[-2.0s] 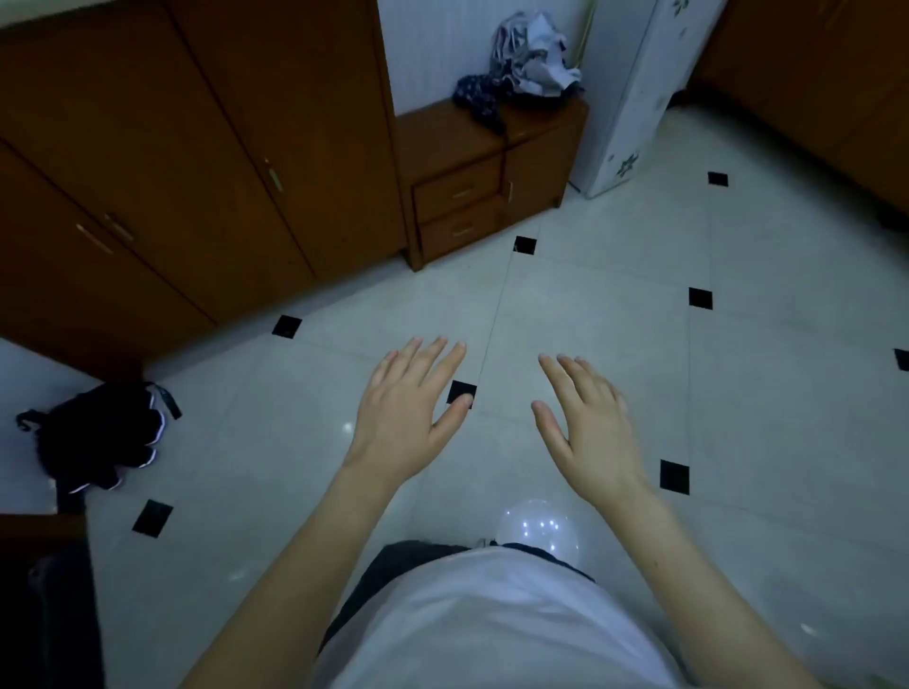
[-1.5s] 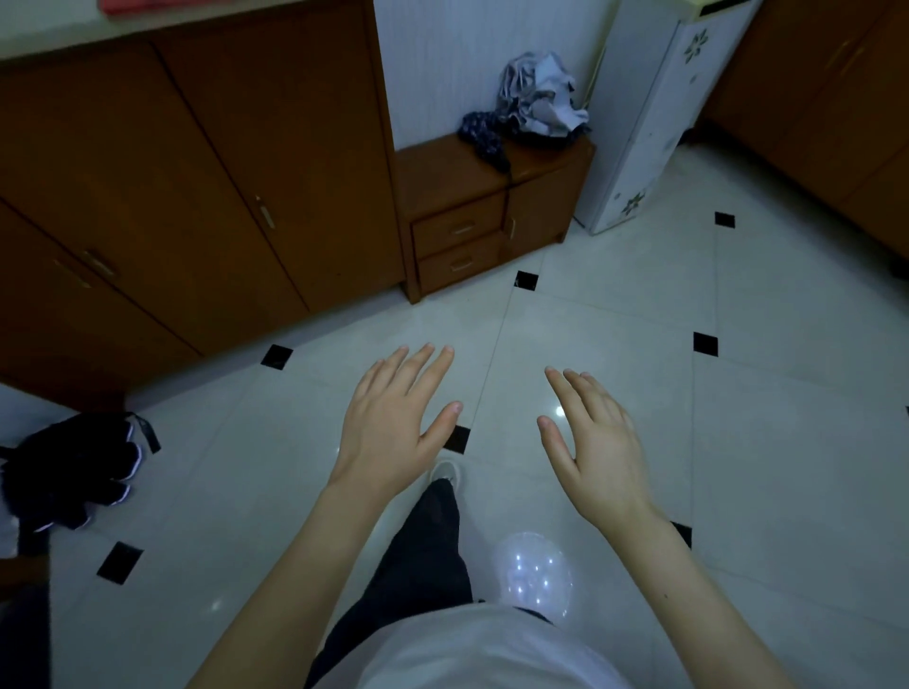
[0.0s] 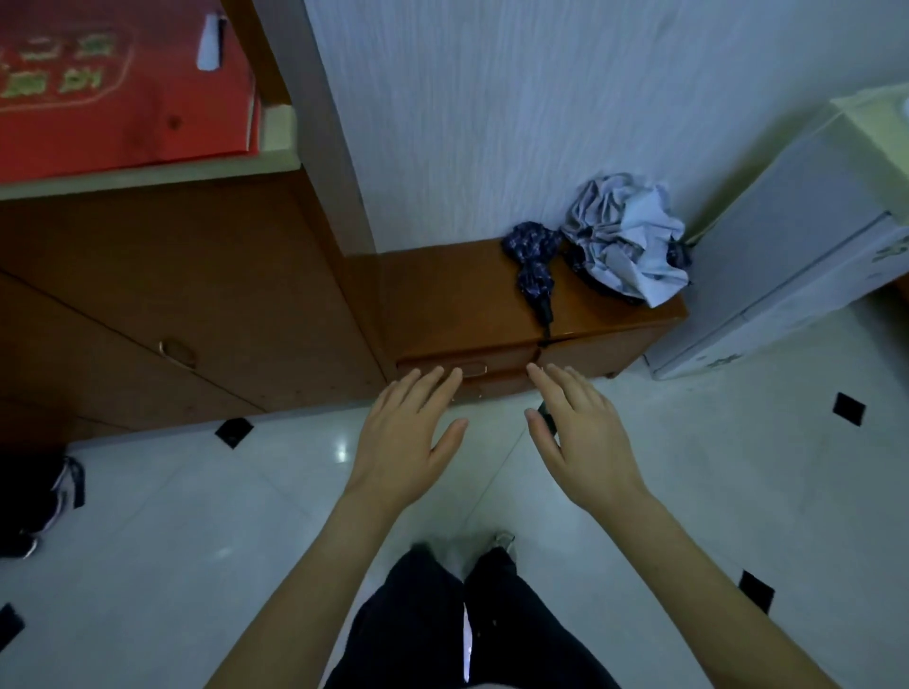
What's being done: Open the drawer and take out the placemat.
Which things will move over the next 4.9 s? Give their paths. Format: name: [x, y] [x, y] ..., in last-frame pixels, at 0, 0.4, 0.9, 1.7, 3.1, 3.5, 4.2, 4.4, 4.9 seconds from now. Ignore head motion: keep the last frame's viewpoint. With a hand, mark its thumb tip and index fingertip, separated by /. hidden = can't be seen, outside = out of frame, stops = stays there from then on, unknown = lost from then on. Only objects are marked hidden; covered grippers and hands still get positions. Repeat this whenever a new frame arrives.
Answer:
wooden drawer with brass handle: [472, 367] [472, 367] [472, 367] [469, 369] [474, 406] [478, 429] [483, 454] stops
left hand: [461, 418]/[453, 375] [454, 342]/[451, 315] [456, 349]/[451, 326] [466, 371]/[471, 354] [484, 412]/[477, 400] [485, 436]/[483, 423] [488, 460]/[484, 450] [491, 463]/[483, 450] [479, 440]/[474, 432]
right hand: [532, 409]/[535, 372] [484, 334]/[486, 313] [470, 349]/[465, 326] [473, 351]/[465, 330] [475, 351]/[467, 329] [474, 352]/[466, 331] [474, 352]/[467, 331] [475, 352]/[467, 331] [481, 428]/[470, 414]

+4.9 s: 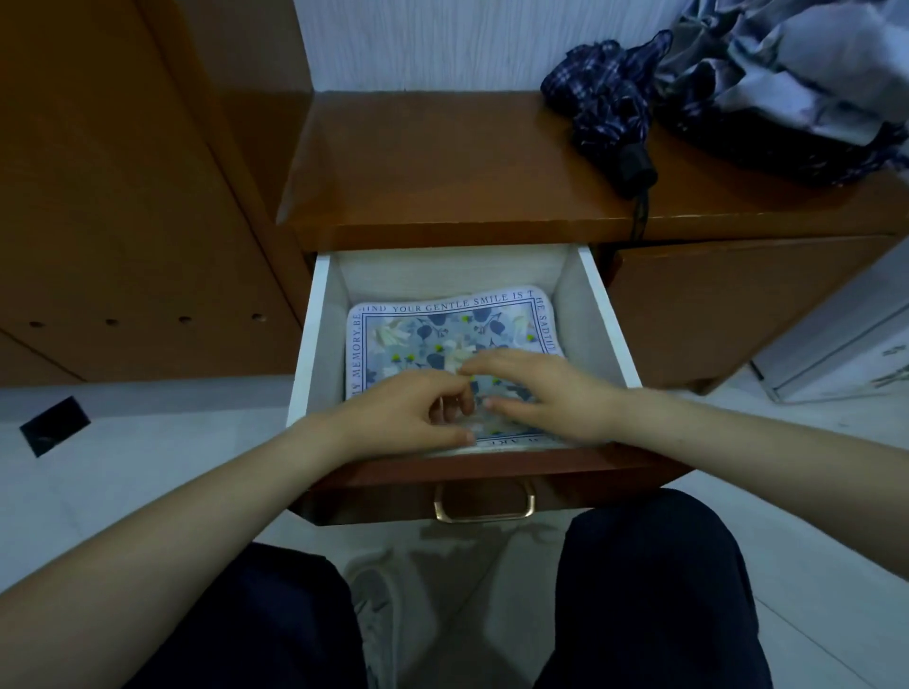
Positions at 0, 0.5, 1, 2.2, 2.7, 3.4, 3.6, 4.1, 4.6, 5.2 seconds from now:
stack of floral placemats: [457, 362] [457, 369] [462, 369] [456, 365] [452, 357] [447, 359] [446, 357] [453, 354] [451, 297] hidden
blue floral placemat: [457, 359] [457, 366] [457, 356] [455, 354] [449, 347] [445, 350] [445, 347] [451, 346] [450, 286] hidden
left hand: [477, 434]/[467, 415] [474, 452]/[475, 420] [472, 399]/[461, 409] [472, 420]/[467, 422] [469, 446]/[468, 417] [464, 440]/[452, 434] [471, 448]/[459, 432] [450, 428]/[442, 424] [403, 405]/[433, 374] [274, 84]/outside
right hand: [484, 401]/[461, 368] [484, 451]/[462, 408] [487, 447]/[495, 429] [494, 456]/[477, 433] [497, 429]/[481, 429] [494, 464]/[466, 430] [497, 449]/[479, 436] [497, 443]/[475, 418] [518, 371]/[479, 363] [802, 132]/[656, 14]

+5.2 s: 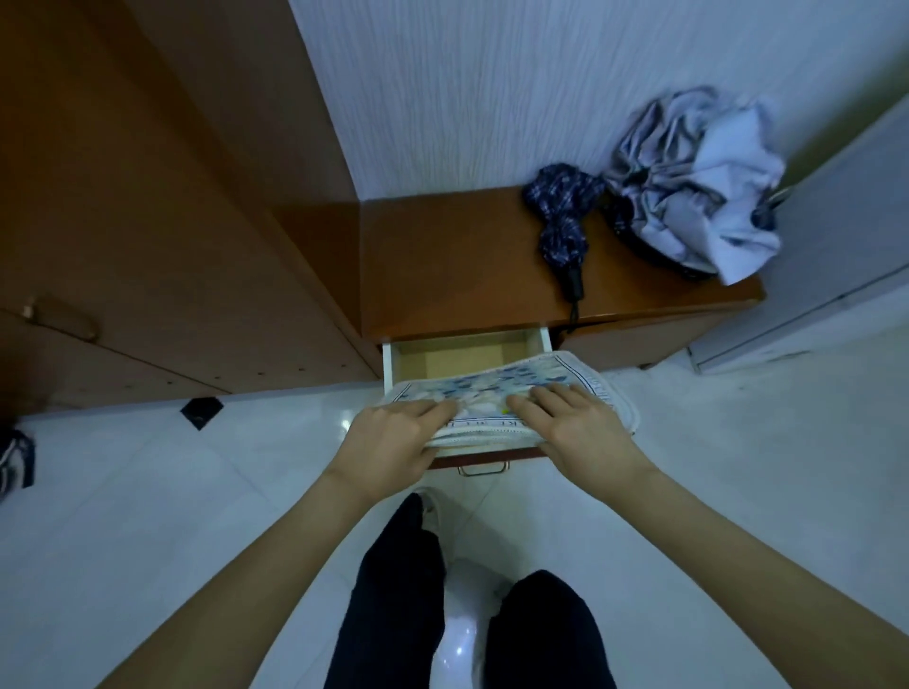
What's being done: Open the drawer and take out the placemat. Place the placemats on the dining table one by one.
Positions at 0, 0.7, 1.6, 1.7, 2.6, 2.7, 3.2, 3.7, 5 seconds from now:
stack of floral placemats: [494, 401] outside hidden hidden hidden hidden hidden hidden hidden
left hand: [426, 457]/[452, 412] [605, 671]/[660, 593] unknown
right hand: [558, 440]/[523, 401] outside/[814, 680] unknown

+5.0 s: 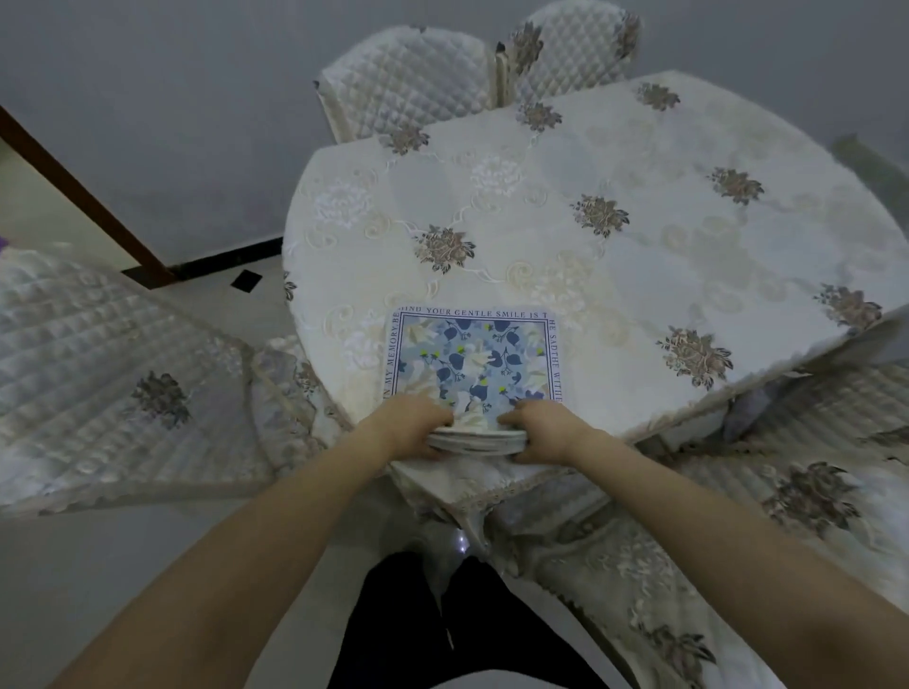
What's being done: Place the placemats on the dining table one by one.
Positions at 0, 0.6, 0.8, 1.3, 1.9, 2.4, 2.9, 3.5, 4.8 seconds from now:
stack of floral placemats: [473, 378] [473, 398] stops
blue floral placemat: [473, 372] [472, 395] [472, 399] [472, 399] [470, 398] [469, 408] [473, 406] [653, 509] outside
left hand: [440, 449]/[443, 425] [439, 472]/[445, 430] [440, 438]/[445, 419] [458, 397]/[458, 368] [422, 384]/[401, 350] [407, 414]/[417, 369] [407, 386]/[409, 355] [574, 432]/[592, 394] outside
right hand: [511, 455]/[506, 429] [485, 470]/[502, 424] [491, 428]/[502, 398] [475, 390]/[480, 363] [530, 395]/[551, 369] [521, 427]/[523, 385] [537, 429]/[557, 400] [739, 617]/[813, 607] outside

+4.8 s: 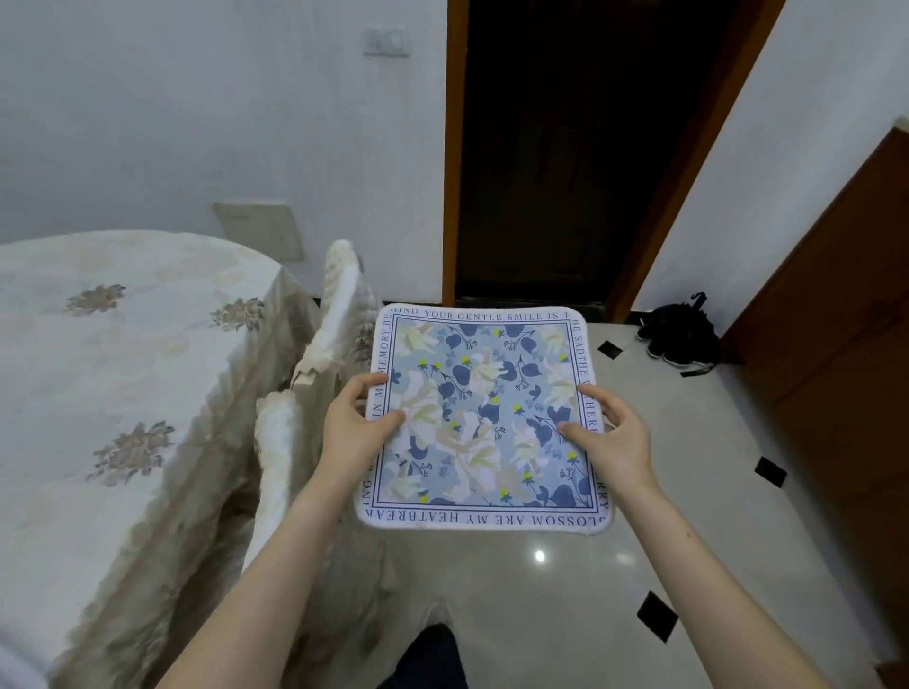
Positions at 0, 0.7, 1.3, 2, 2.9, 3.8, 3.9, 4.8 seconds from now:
blue floral placemat: [483, 415] [448, 244] [367, 198] [248, 202] [184, 277] [192, 343] [190, 340] [190, 349]
left hand: [401, 414]/[389, 379] [398, 238]/[386, 219] [336, 196]/[319, 183] [230, 200]/[208, 194] [217, 258]/[207, 264] [232, 304]/[229, 314] [212, 299]/[211, 313] [181, 332]/[174, 354]
right hand: [558, 427]/[578, 389] [496, 231]/[502, 211] [402, 175]/[395, 159] [271, 168]/[255, 155] [157, 229]/[131, 230] [142, 299]/[116, 311] [147, 296]/[119, 307] [139, 332]/[110, 354]

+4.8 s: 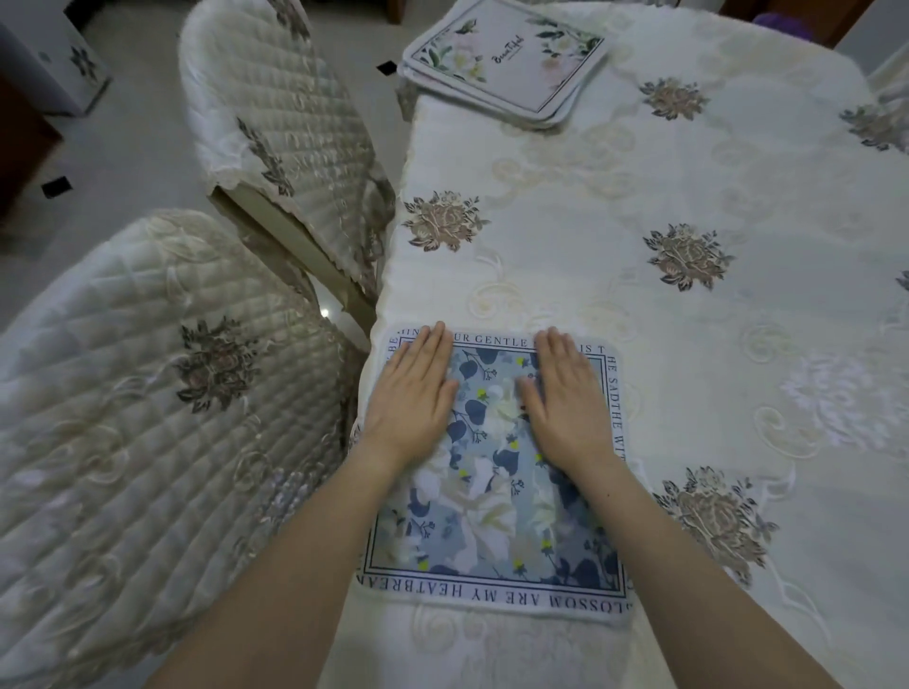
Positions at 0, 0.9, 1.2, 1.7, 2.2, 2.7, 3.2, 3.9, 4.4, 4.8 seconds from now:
left hand: [453, 375]/[445, 330] [470, 532]/[463, 474] [413, 537]/[401, 468] [393, 563]/[382, 519] outside unknown
right hand: [526, 373]/[547, 332] [491, 527]/[504, 466] [556, 541]/[570, 476] [582, 542]/[573, 495] outside outside outside outside outside outside

